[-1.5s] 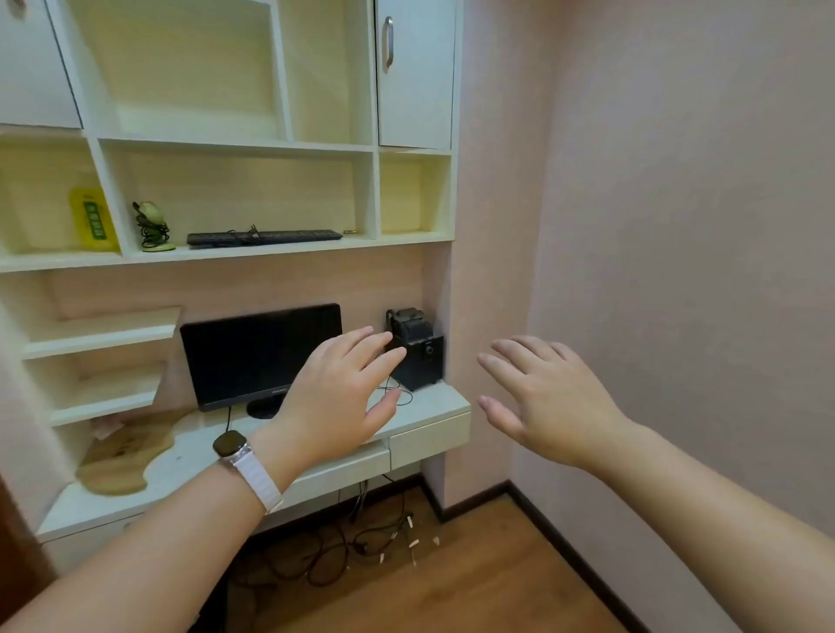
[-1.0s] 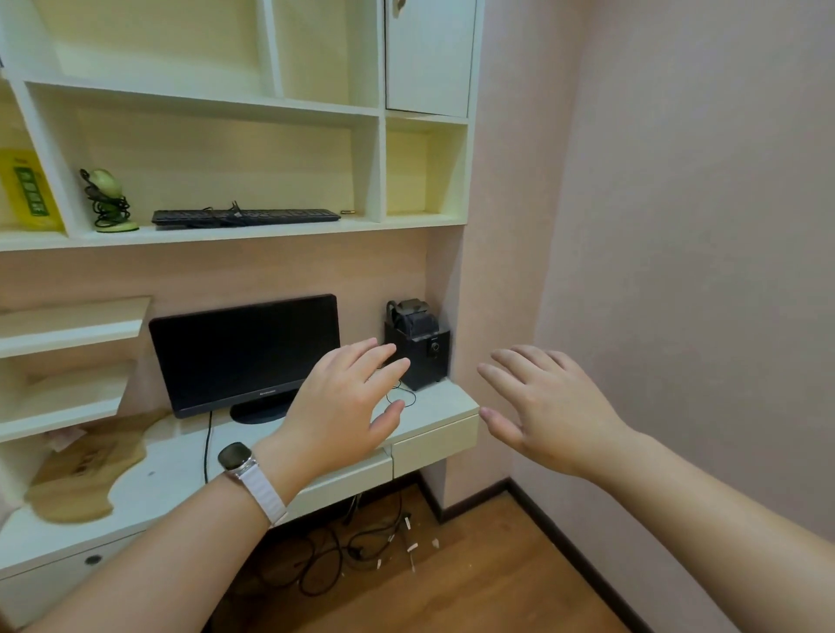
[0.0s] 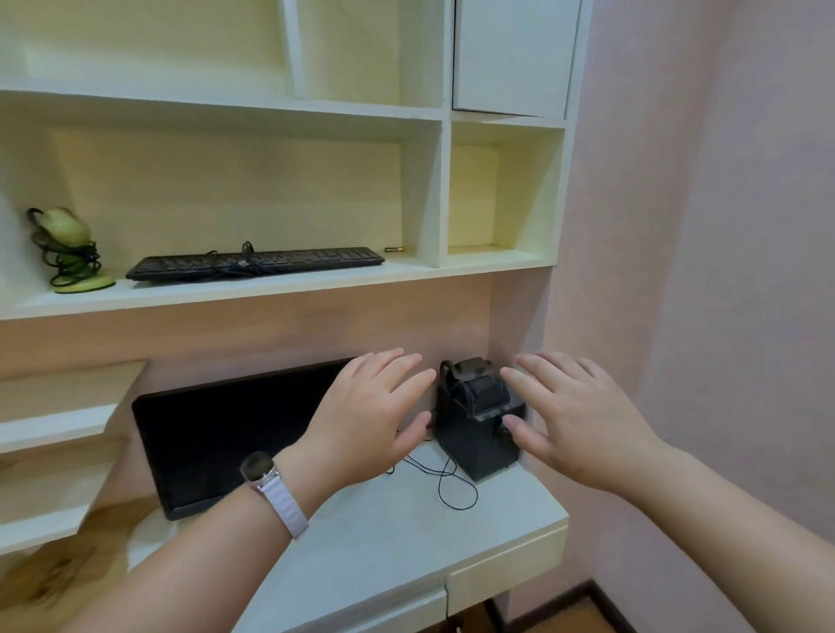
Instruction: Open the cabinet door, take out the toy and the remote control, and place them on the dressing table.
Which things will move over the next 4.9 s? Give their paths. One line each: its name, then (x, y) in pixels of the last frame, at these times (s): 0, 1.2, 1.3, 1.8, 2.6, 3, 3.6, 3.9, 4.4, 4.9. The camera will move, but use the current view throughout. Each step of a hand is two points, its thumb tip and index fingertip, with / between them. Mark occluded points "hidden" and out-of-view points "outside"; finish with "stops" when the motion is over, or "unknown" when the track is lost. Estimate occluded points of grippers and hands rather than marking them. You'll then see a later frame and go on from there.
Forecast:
white cabinet door: (514, 55) (514, 55) (514, 55) outside outside outside outside outside stops
left hand: (419, 414)/(422, 376) (449, 159)/(444, 136) (446, 149)/(442, 126) (449, 154)/(445, 120) (447, 152)/(442, 122) (455, 155)/(452, 130) (455, 150)/(456, 123) (457, 150)/(455, 124) (515, 75)/(521, 36) (511, 103)/(530, 50)
right hand: (513, 418)/(514, 379) (495, 181)/(496, 160) (484, 162)/(486, 138) (460, 111)/(456, 89) (491, 90)/(496, 77) (563, 85)/(573, 69) (683, 90)/(689, 78) (610, 105)/(625, 94) (517, 126)/(515, 109) (517, 140)/(515, 127)

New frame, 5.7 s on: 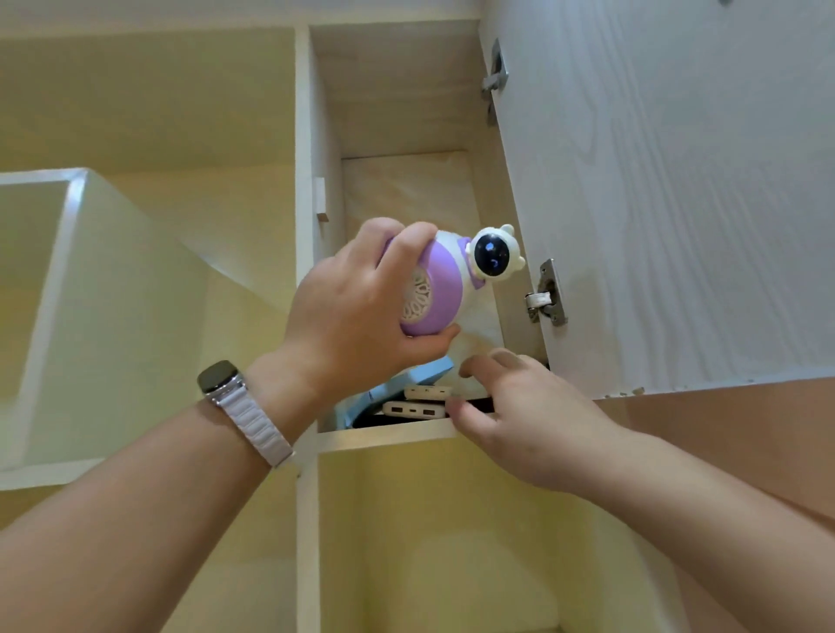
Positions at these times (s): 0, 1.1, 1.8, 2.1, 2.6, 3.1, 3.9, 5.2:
purple and white toy bubble gun: (437, 281) (315, 309) (294, 315) (272, 381) (182, 546) hidden hidden hidden
red and white remote control: (428, 392) (435, 380) (475, 344) (494, 441) outside hidden hidden hidden
left hand: (453, 329)/(421, 229) (338, 339)/(274, 258) (307, 345)/(245, 260) (305, 431)/(227, 316) outside/(167, 432) unknown
right hand: (448, 396)/(459, 377) (444, 373)/(444, 355) (491, 368)/(503, 375) (502, 497)/(524, 469) outside unknown

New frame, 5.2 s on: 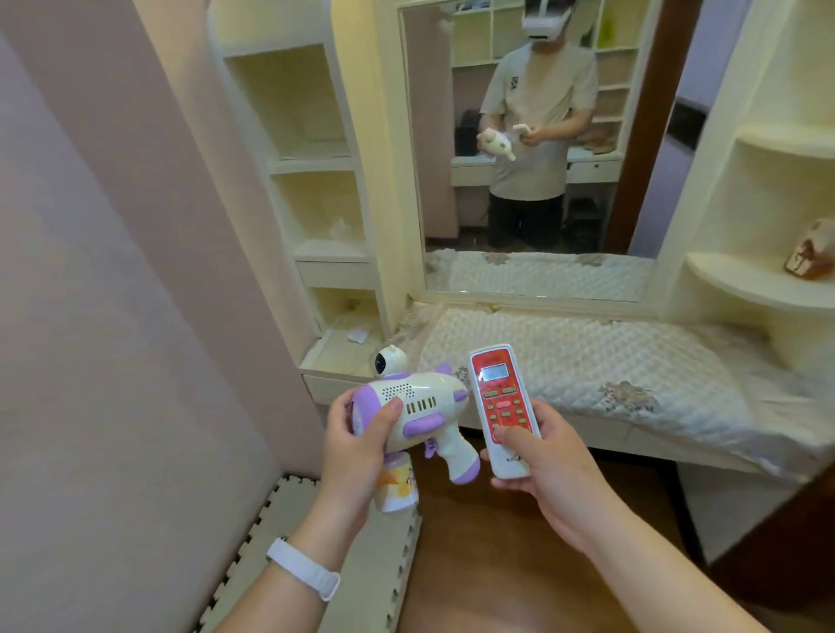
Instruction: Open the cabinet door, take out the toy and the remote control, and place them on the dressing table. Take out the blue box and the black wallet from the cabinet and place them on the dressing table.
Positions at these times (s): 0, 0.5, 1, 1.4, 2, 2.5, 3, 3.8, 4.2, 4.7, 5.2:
purple and white toy bubble gun: (412, 409) (426, 321) (414, 279) (435, 276) (437, 276) (434, 285) (438, 270) (430, 272) hidden hidden hidden
red and white remote control: (504, 409) (501, 337) (480, 294) (490, 296) (482, 314) (474, 319) (475, 320) (475, 320) hidden hidden hidden
left hand: (394, 402)/(375, 390) (418, 326)/(401, 321) (414, 291)/(396, 293) (431, 293)/(413, 294) (433, 295)/(416, 299) (430, 305)/(416, 313) (433, 301)/(426, 295) (369, 337)/(352, 334) (245, 487)/(213, 486) outside unknown
right hand: (494, 428)/(492, 408) (493, 347)/(493, 337) (474, 298)/(474, 293) (485, 300)/(485, 297) (480, 315)/(481, 315) (471, 319)/(472, 320) (484, 314)/(487, 316) (389, 328)/(383, 325) (273, 443)/(259, 436) outside unknown

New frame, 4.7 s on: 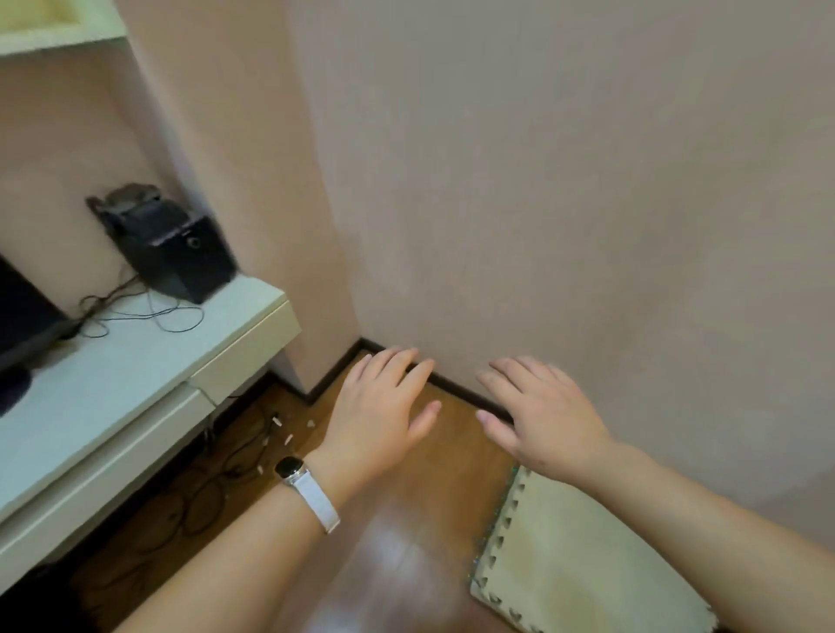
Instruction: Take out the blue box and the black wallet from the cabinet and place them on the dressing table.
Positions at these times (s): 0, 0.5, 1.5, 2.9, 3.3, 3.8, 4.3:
left hand: (432, 404)/(424, 368) (268, 375)/(251, 346) (155, 198)/(136, 184) outside outside outside outside
right hand: (483, 414)/(490, 383) (318, 361)/(320, 333) (207, 188)/(200, 176) outside outside outside outside

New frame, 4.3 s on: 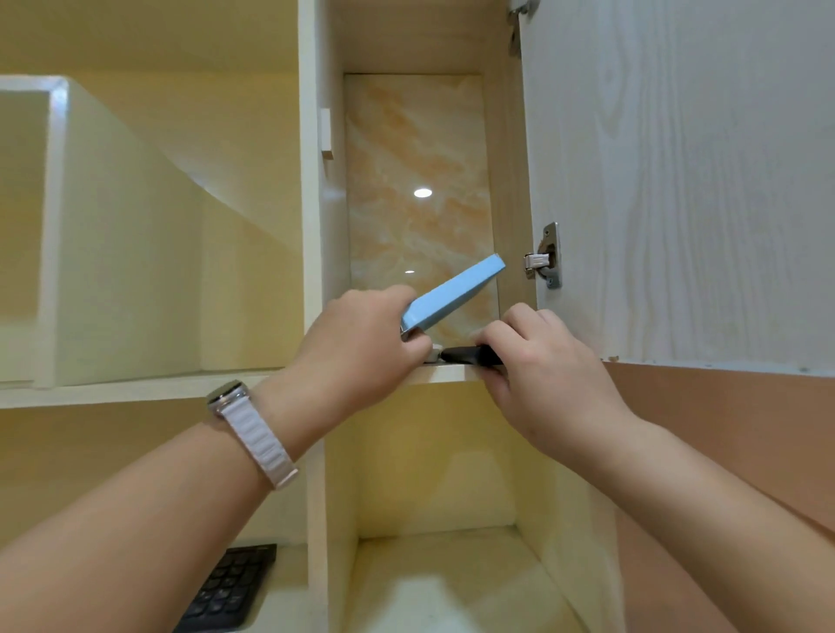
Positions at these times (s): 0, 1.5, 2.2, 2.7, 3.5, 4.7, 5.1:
light blue box: (450, 294) (421, 583) outside hidden hidden hidden hidden
black wallet: (470, 355) (560, 606) outside hidden hidden hidden hidden
left hand: (416, 329)/(401, 333) outside/(413, 620) outside unknown
right hand: (482, 369)/(494, 355) outside/(557, 626) outside unknown

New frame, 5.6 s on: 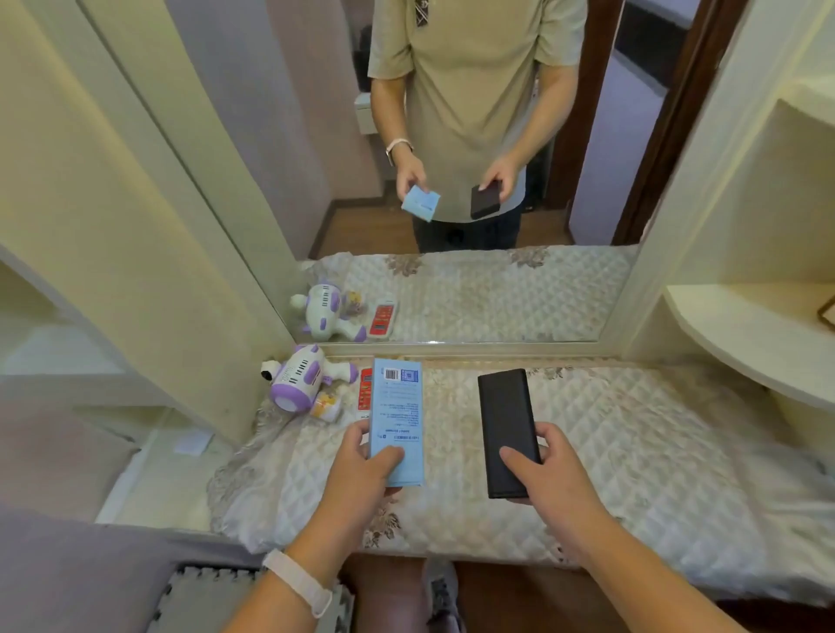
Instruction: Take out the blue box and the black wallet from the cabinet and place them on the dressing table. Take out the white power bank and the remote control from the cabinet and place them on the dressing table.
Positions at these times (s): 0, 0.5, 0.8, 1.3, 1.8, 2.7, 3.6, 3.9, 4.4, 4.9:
light blue box: (397, 422) (405, 395) (410, 392) (414, 388) (416, 390) (416, 390) hidden hidden hidden hidden
black wallet: (509, 432) (471, 398) (458, 393) (454, 392) (454, 384) (454, 384) hidden hidden hidden hidden
left hand: (398, 448)/(388, 426) (400, 412)/(396, 398) (407, 404)/(403, 393) (412, 405)/(401, 388) (416, 412)/(402, 394) outside unknown
right hand: (503, 447)/(515, 429) (469, 412)/(479, 402) (457, 405)/(467, 395) (455, 403)/(467, 400) (471, 384)/(472, 376) outside unknown

